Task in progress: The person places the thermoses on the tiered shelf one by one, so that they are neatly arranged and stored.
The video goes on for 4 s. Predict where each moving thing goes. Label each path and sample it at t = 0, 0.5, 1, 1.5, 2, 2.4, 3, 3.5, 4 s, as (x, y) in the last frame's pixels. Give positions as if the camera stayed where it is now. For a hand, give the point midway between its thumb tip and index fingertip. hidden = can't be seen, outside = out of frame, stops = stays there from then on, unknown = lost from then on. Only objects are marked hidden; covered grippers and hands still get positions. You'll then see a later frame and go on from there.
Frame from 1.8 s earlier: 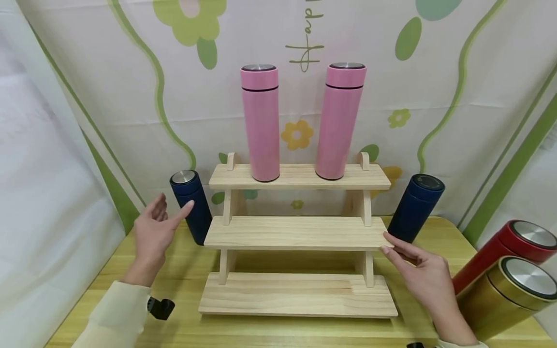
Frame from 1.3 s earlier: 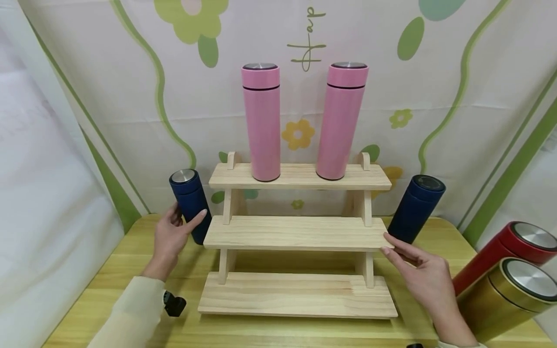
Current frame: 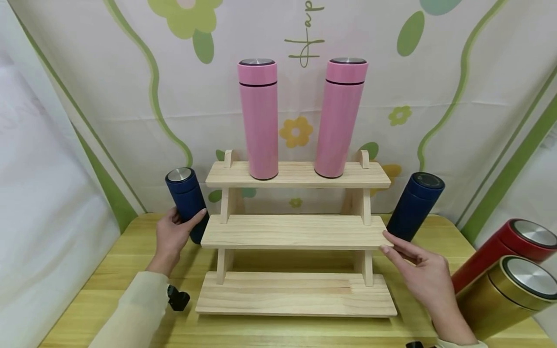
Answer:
navy blue thermos with silver top: (188, 204) (183, 205) (173, 203) (161, 200) (161, 201) (158, 198) (190, 191) (228, 186) (246, 185)
left hand: (191, 207) (185, 207) (175, 206) (167, 203) (167, 205) (166, 203) (200, 196) (237, 192) (254, 191)

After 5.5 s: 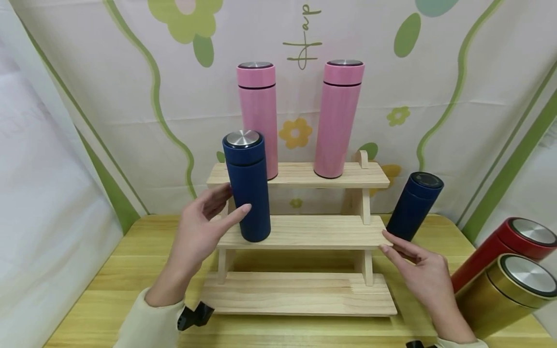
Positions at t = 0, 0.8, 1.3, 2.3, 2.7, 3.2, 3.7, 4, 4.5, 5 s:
left hand: (239, 194) (213, 231) stops
right hand: (385, 239) (385, 239) (385, 239) (404, 229) (426, 218) (424, 217) (424, 210) (421, 209) (418, 213) (416, 213)

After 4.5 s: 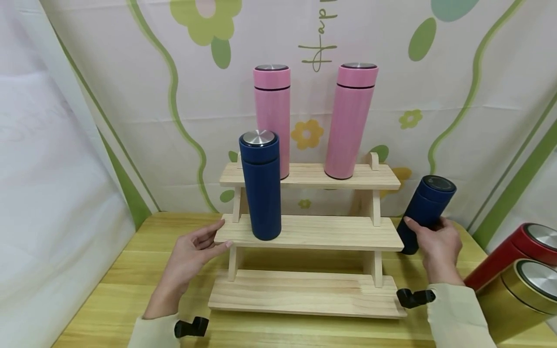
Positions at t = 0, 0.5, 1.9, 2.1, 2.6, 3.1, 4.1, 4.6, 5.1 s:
navy blue thermos with black top: (426, 213) (426, 212) (442, 210) (446, 209) (451, 213) (463, 209) (391, 193) (370, 188) (359, 185)
right hand: (428, 216) (426, 216) (441, 214) (445, 213) (453, 216) (457, 213) (386, 197) (366, 190) (356, 188)

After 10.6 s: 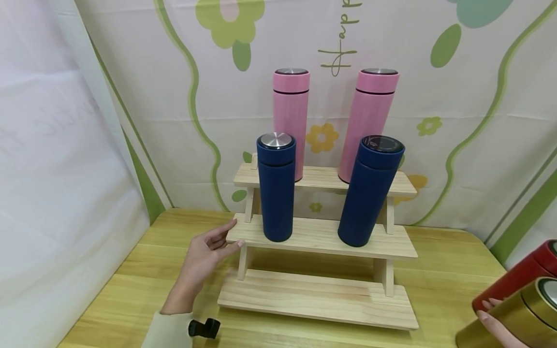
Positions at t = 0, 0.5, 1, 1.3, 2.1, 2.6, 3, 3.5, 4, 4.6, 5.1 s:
gold thermos: hidden hidden (501, 299) (491, 291) (453, 275) (415, 269) (390, 265) (349, 260) (314, 254) (287, 256) (274, 255)

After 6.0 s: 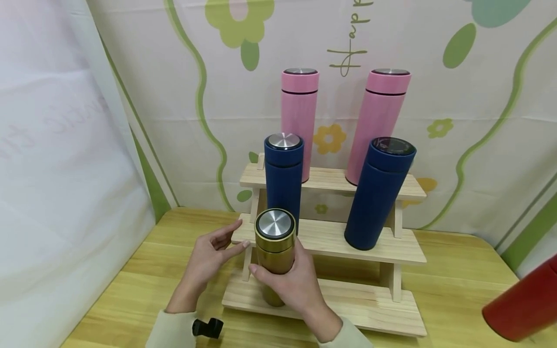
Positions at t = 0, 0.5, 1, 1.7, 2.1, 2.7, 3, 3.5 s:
right hand: (258, 252) (272, 254) (293, 261) (340, 264) (373, 264) (438, 268) (519, 260) unknown

